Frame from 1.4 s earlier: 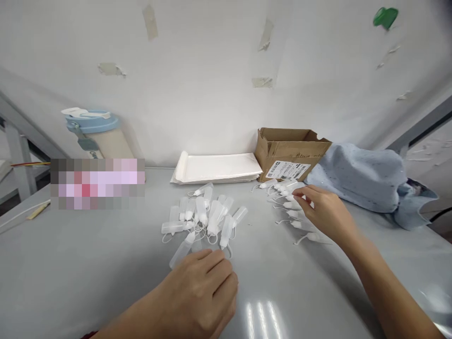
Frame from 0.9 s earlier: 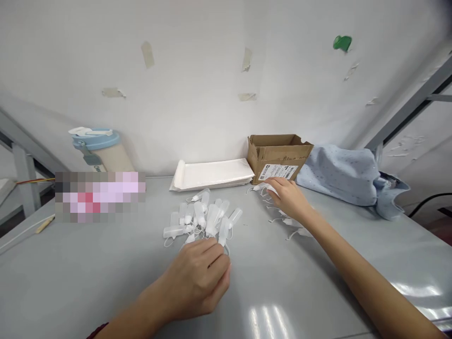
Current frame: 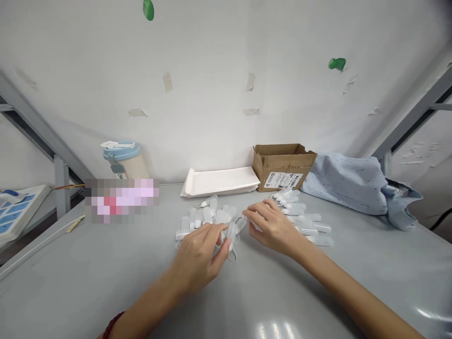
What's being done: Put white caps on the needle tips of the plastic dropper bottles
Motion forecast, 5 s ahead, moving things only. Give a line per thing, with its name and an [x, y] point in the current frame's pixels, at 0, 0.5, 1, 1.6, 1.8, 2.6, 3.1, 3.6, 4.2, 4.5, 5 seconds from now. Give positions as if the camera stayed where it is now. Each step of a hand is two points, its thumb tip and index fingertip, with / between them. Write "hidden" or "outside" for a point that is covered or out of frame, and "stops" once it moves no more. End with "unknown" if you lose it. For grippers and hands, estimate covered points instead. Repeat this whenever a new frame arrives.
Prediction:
translucent dropper bottle with tethered white cap: [258, 199] [251, 212] [240, 233] [240, 234] [241, 235] [241, 237] [244, 238] [242, 235] [240, 240] [243, 230] [238, 235]
left hand: [225, 239]/[229, 231] [226, 237]/[231, 240] [223, 233]/[230, 241] [225, 235]/[231, 243] [225, 234]/[230, 243] [227, 243]/[234, 245] [226, 243]/[233, 244] [225, 240]/[231, 243] [226, 244]/[233, 247] [219, 234]/[225, 227] [221, 236]/[228, 238]
right hand: [254, 218]/[245, 215] [251, 228]/[238, 224] [249, 238]/[234, 231] [248, 240]/[234, 232] [250, 239]/[234, 231] [250, 239]/[240, 242] [250, 240]/[237, 229] [248, 235]/[238, 234] [252, 238]/[237, 237] [252, 235]/[241, 221] [247, 240]/[234, 225]

